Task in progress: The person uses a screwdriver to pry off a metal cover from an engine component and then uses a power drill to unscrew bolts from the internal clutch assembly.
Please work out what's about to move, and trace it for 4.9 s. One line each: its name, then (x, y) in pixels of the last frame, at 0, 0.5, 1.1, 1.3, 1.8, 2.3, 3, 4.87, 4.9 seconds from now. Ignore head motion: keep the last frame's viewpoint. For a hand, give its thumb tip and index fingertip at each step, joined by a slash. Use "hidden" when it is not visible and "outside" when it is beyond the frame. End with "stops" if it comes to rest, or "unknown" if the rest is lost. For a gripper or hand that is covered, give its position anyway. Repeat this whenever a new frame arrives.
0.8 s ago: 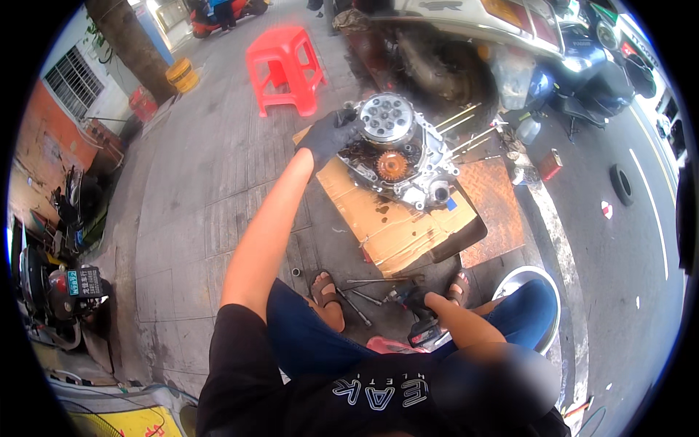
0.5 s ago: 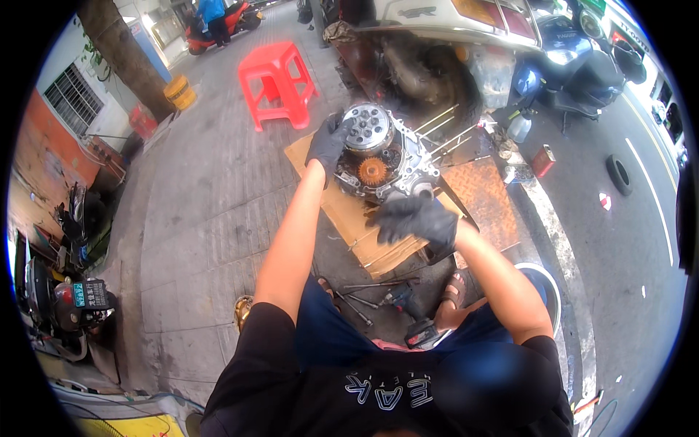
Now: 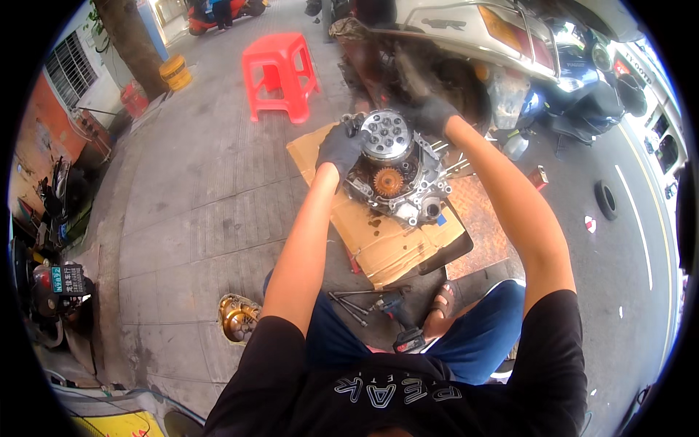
round silver perforated clutch plate: (384, 133) (383, 135) (380, 137) (380, 136) (378, 138) (378, 136) (384, 134) (208, 244) (203, 257)
silver engine crankcase with orange gear: (398, 175) (393, 175) (389, 174) (390, 172) (386, 176) (386, 174) (393, 172) (375, 160) (375, 160)
left hand: (363, 133)/(359, 126) (353, 132)/(361, 129) (345, 119)/(361, 123) (351, 128)/(364, 126) (350, 132)/(362, 139) (357, 131)/(366, 138) (370, 135)/(371, 138) (198, 231)/(214, 224) (191, 248)/(205, 241)
right hand: (404, 119)/(406, 113) (401, 115)/(411, 125) (408, 112)/(406, 114) (411, 114)/(408, 110) (405, 112)/(411, 117) (412, 114)/(408, 111) (409, 108)/(409, 119) (237, 178)/(248, 194) (227, 192)/(239, 208)

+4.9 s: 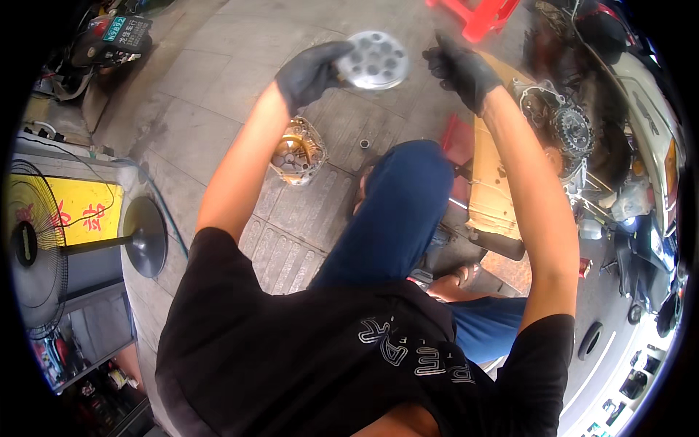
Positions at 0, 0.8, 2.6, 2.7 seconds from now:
round silver perforated clutch plate: (372, 60) (290, 155) hidden hidden
silver engine crankcase with orange gear: (557, 133) (557, 133) (531, 144) (532, 146)
left hand: (349, 44)/(363, 51) (285, 151)/(280, 154) (546, 99)/(547, 89) (546, 101)/(548, 93)
right hand: (436, 33)/(430, 55) (522, 184)/(508, 191) (469, 224)/(472, 218) (466, 229)/(467, 223)

